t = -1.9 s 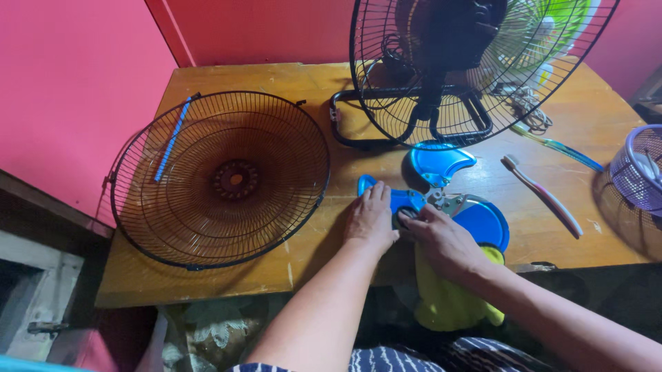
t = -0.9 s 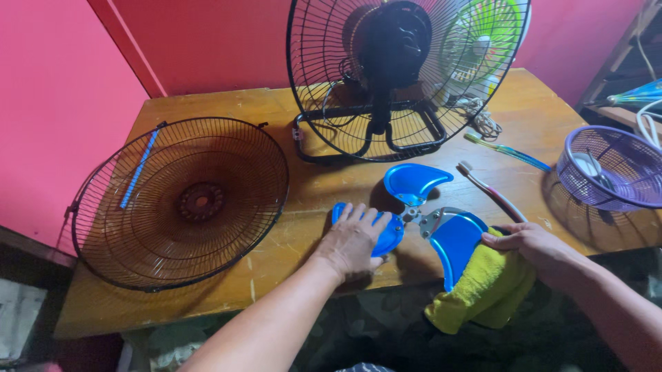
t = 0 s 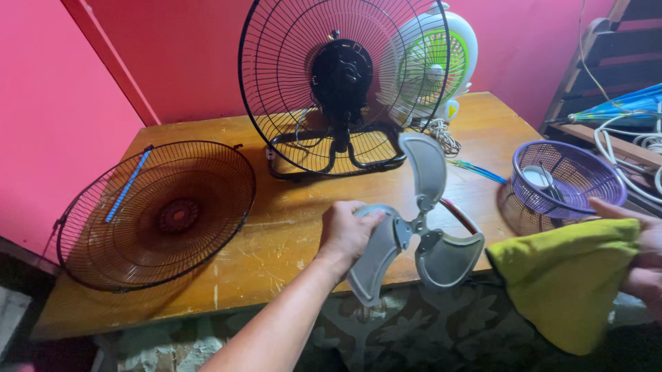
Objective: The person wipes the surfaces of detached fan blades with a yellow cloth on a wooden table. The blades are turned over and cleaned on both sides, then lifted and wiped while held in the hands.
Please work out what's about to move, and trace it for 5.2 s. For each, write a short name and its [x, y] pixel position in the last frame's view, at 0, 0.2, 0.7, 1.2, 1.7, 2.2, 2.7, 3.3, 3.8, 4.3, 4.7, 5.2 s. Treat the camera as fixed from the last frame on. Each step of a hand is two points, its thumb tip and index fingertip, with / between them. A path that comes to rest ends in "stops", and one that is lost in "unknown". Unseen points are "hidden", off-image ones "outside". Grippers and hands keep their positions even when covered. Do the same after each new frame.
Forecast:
three-blade fan propeller, blue and silver: [418, 225] [403, 236] [383, 243] [364, 233] [360, 223] stops
yellow cloth: [567, 279] [578, 307] [478, 329] [451, 305] [440, 290] [439, 285] [438, 286] [442, 279] [426, 275] [406, 280] [402, 275] [404, 272]
left hand: [382, 212]/[377, 216] [363, 229]/[361, 234] [345, 243]/[347, 246] [328, 237]/[324, 244] [325, 224]/[317, 228] [330, 224]/[319, 222] [330, 223]/[316, 217] [329, 225]/[315, 220] [330, 227]/[317, 220] [356, 236]/[357, 210] [347, 238]/[360, 212] [348, 236]/[358, 213]
right hand: [596, 205]/[568, 224] [574, 238]/[561, 265] [468, 271]/[460, 285] [432, 250]/[435, 256] [420, 235]/[422, 242] [421, 232]/[421, 242] [423, 230]/[424, 241] [430, 215]/[430, 229] [410, 211]/[427, 217] [374, 237]/[385, 206] [396, 229]/[392, 206] [402, 222]/[399, 202]

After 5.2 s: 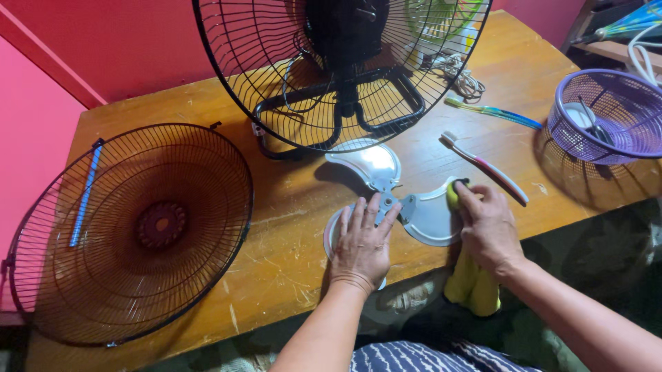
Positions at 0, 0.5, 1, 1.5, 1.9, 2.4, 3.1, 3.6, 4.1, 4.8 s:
yellow cloth: [471, 277] [466, 293] [455, 301] [458, 286] [456, 284] [451, 295] [450, 300] [455, 292] [452, 297] [433, 298]
left hand: [388, 234]/[397, 204] [381, 231]/[371, 207] [377, 234]/[364, 204] [378, 232]/[366, 207] [377, 232]/[366, 208] [375, 232]/[366, 208] [375, 231]/[364, 208] [375, 234]/[354, 218] [370, 247]/[345, 215] [366, 262]/[343, 214]
right hand: [458, 212]/[451, 186] [457, 228]/[447, 201] [437, 240]/[423, 217] [439, 227]/[427, 202] [438, 219]/[431, 194] [445, 236]/[442, 208] [440, 240]/[425, 212] [438, 221]/[434, 192] [419, 221]/[412, 200] [377, 233]/[370, 211]

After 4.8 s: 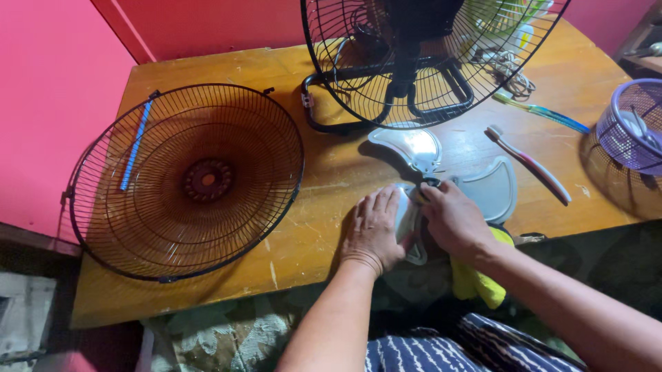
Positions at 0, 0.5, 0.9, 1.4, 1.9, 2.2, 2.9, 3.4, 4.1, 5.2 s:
yellow cloth: [477, 275] [469, 272] [462, 259] [484, 255] [471, 262] [466, 271] [463, 263] [459, 267] [451, 277] [448, 249]
right hand: [425, 209]/[419, 188] [416, 201]/[409, 187] [418, 201]/[411, 179] [480, 197]/[473, 199] [452, 206]/[450, 185] [449, 212]/[448, 204] [441, 195]/[435, 180] [428, 208]/[424, 187] [414, 215]/[411, 197] [431, 184]/[431, 174]

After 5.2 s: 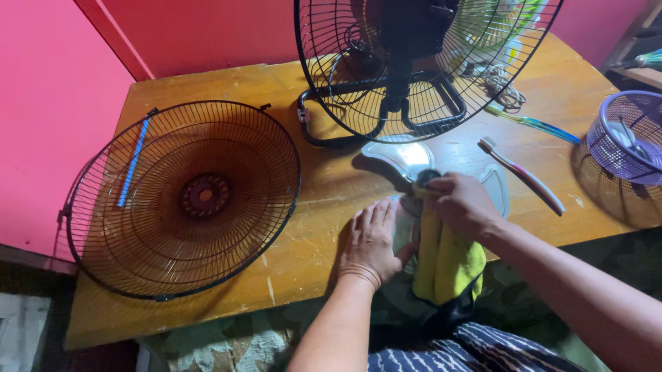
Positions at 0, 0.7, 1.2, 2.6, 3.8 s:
yellow cloth: [447, 258] [445, 272] [446, 258] [450, 287] [456, 312]
left hand: [415, 246]/[392, 198] [415, 243]/[392, 196] [411, 244]/[392, 196] [386, 259]/[379, 188] [387, 260]/[375, 195]
right hand: [429, 193]/[428, 183] [421, 220]/[412, 205] [430, 202]/[426, 188] [407, 228]/[395, 214] [413, 257]/[389, 236]

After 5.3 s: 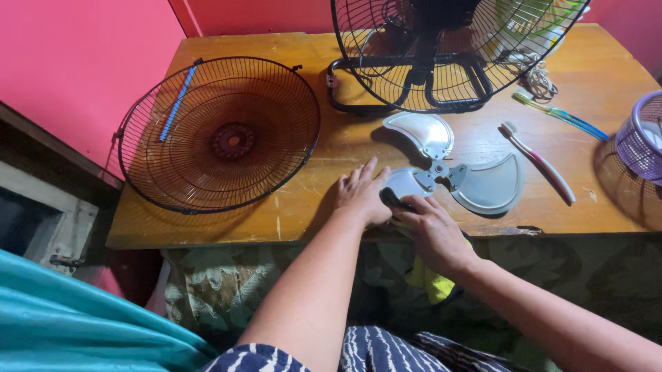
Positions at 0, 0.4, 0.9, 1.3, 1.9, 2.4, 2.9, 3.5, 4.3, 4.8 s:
yellow cloth: [432, 274] [435, 279] [437, 269] [433, 273] [439, 269] [437, 273] [428, 284] [435, 277] [428, 234] [425, 252]
left hand: [387, 212]/[386, 165] [393, 197]/[388, 168] [396, 205]/[390, 171] [393, 200]/[399, 173] [406, 214]/[401, 168] [404, 215]/[399, 169] [405, 212]/[399, 169] [390, 211]/[398, 171] [377, 211]/[380, 159] [375, 212]/[378, 156]
right hand: [415, 231]/[392, 210] [424, 228]/[414, 204] [431, 217]/[421, 196] [432, 231]/[419, 208] [435, 217]/[427, 197] [437, 226]/[424, 206] [431, 242]/[416, 215] [410, 226]/[423, 201] [407, 182]/[400, 151] [393, 206]/[388, 189]

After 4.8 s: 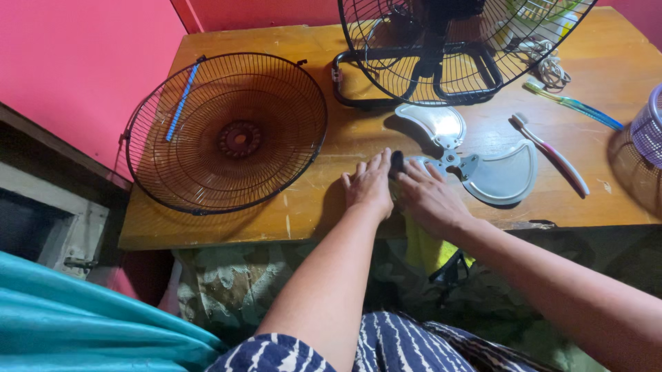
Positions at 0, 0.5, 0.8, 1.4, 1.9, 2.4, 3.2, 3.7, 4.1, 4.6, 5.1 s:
yellow cloth: [434, 246] [440, 257] [434, 267] [437, 270] [439, 250] [438, 256] [432, 267] [439, 271] [447, 263] stops
left hand: [382, 206]/[385, 148] [390, 198]/[387, 140] [393, 209]/[404, 162] [396, 204]/[403, 163] [397, 205]/[391, 153] [387, 199]/[390, 147] [393, 197]/[388, 147] [393, 206]/[405, 162] [397, 206]/[409, 163] [395, 206]/[406, 163] [391, 204]/[392, 148]
right hand: [401, 200]/[396, 182] [410, 209]/[392, 190] [416, 221]/[408, 197] [430, 238]/[419, 218] [425, 201]/[422, 187] [405, 201]/[396, 183] [409, 212]/[401, 190] [432, 232]/[427, 212] [456, 234]/[453, 218] [445, 218]/[438, 199] [411, 202]/[400, 188]

